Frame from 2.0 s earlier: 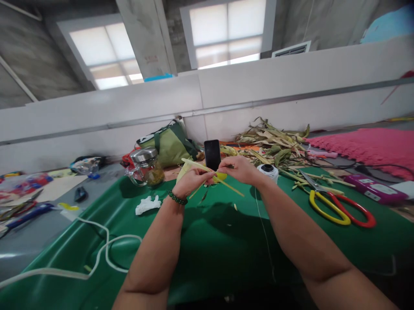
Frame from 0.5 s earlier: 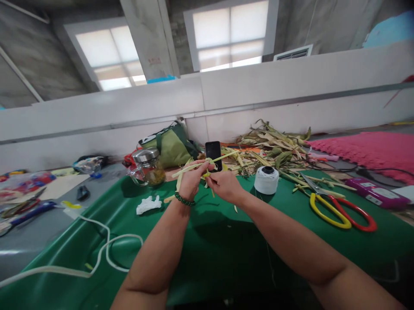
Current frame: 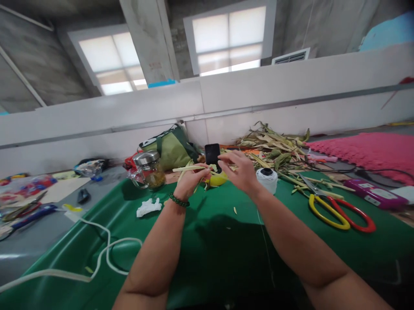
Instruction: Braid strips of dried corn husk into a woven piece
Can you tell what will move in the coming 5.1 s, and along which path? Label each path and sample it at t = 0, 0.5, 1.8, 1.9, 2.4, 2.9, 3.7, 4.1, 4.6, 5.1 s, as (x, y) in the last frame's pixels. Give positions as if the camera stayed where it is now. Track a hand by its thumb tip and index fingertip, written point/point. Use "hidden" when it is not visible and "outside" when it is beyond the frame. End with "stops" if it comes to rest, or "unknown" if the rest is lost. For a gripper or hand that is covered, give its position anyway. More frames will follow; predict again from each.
left hand: (214, 169)/(211, 169) (217, 181)/(214, 183) (215, 177)/(215, 184) (210, 173)/(212, 179) (206, 159)/(209, 164) (214, 170)/(214, 163) (215, 174)/(215, 170) (217, 175)/(216, 174) (211, 171)/(210, 171) (218, 178)/(217, 179)
right hand: (215, 166)/(214, 164) (219, 172)/(215, 168) (211, 174)/(212, 175) (216, 174)/(214, 173) (212, 167)/(213, 167) (213, 168)/(212, 172) (209, 167)/(214, 173) (209, 165)/(219, 174) (212, 177)/(206, 179) (210, 175)/(215, 180)

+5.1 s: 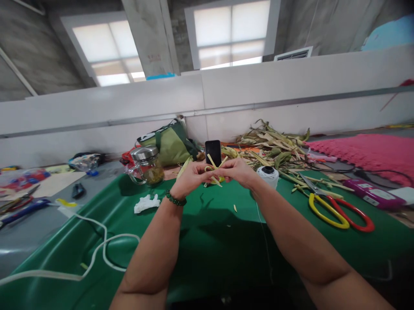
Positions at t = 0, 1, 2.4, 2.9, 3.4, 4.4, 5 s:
right hand: (211, 172)/(216, 177) (214, 162)/(215, 169) (214, 176)/(217, 179) (216, 176)/(213, 177) (217, 173)/(214, 172) (220, 174)/(215, 173) (221, 176)/(215, 173)

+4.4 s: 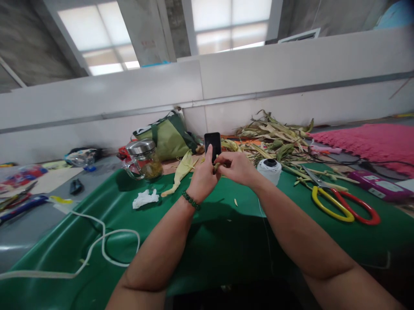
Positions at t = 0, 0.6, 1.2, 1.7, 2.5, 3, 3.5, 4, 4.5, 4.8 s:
braid of pale corn husk strips: (215, 167) (215, 168) (215, 167) (219, 168) (227, 170) (226, 169) (220, 161) (208, 155) (204, 152) (202, 152)
left hand: (216, 172)/(210, 145) (216, 172)/(209, 146) (216, 172)/(209, 145) (219, 172)/(213, 146) (237, 181)/(234, 183) (238, 177)/(233, 184) (225, 163)/(224, 166) (217, 153)/(217, 157) (214, 151)/(212, 155) (205, 147)/(204, 150)
right hand: (220, 168)/(215, 167) (221, 170)/(215, 167) (221, 169)/(215, 167) (221, 162)/(221, 171) (224, 145)/(222, 149) (223, 146)/(227, 153) (220, 153)/(226, 159) (213, 156)/(223, 168) (216, 165)/(223, 173) (223, 163)/(236, 174)

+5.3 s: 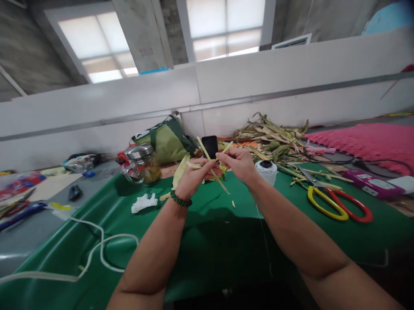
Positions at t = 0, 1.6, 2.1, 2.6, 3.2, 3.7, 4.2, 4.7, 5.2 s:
braid of pale corn husk strips: (212, 164) (216, 168) (216, 162) (210, 161) (214, 167) (213, 168) (216, 170) (215, 170) (213, 172)
left hand: (220, 160)/(218, 166) (225, 172)/(221, 172) (218, 159)/(220, 165) (218, 162)/(215, 165) (220, 171)/(217, 177) (225, 177)/(224, 181) (224, 173)/(222, 177) (227, 181)/(223, 184) (223, 174)/(218, 180)
right hand: (214, 153)/(221, 162) (213, 158)/(214, 165) (215, 154)/(220, 162) (209, 169)/(217, 175) (209, 166)/(211, 164) (214, 164)/(215, 169) (213, 165)/(215, 169) (207, 170)/(210, 174) (218, 170)/(220, 175)

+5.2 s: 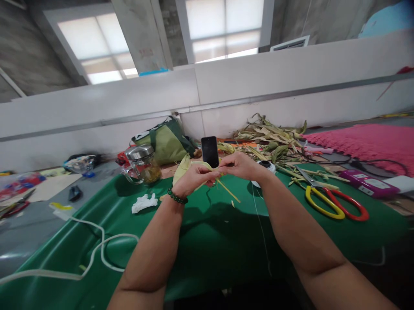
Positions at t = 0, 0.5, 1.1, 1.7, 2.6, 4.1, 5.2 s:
braid of pale corn husk strips: (213, 172) (208, 167) (209, 168) (211, 169) (212, 171) (205, 156) (202, 158)
left hand: (222, 174)/(218, 179) (207, 153)/(211, 172) (215, 168)/(210, 173) (219, 179)/(220, 181) (218, 174)/(215, 178) (207, 153)/(206, 158) (205, 151)/(207, 157)
right hand: (218, 170)/(220, 175) (230, 143)/(233, 151) (214, 175)/(224, 181) (213, 166)/(211, 170) (216, 168)/(218, 173) (206, 168)/(215, 177) (229, 141)/(231, 144)

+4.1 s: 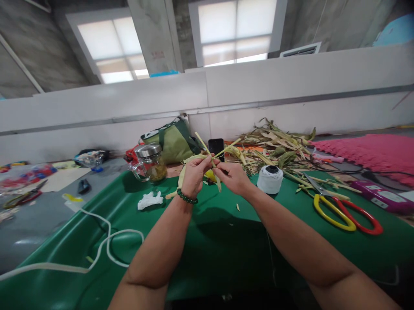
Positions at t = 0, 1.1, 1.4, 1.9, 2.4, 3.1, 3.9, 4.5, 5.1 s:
braid of pale corn husk strips: (213, 158) (210, 159) (218, 165) (217, 166) (216, 161) (215, 162) (217, 164) (210, 160) (211, 159)
left hand: (215, 155)/(214, 160) (214, 153)/(215, 159) (228, 166)/(226, 176) (223, 174)/(222, 182) (224, 162)/(223, 165) (222, 162)/(224, 161) (219, 169)/(223, 168) (214, 159)/(212, 160) (217, 161)/(215, 162)
right hand: (213, 169)/(221, 179) (238, 144)/(239, 147) (221, 158)/(222, 163) (215, 166)/(217, 171) (222, 158)/(218, 161) (220, 162)/(218, 165) (216, 162)/(221, 168) (226, 168)/(220, 158) (219, 166)/(213, 167)

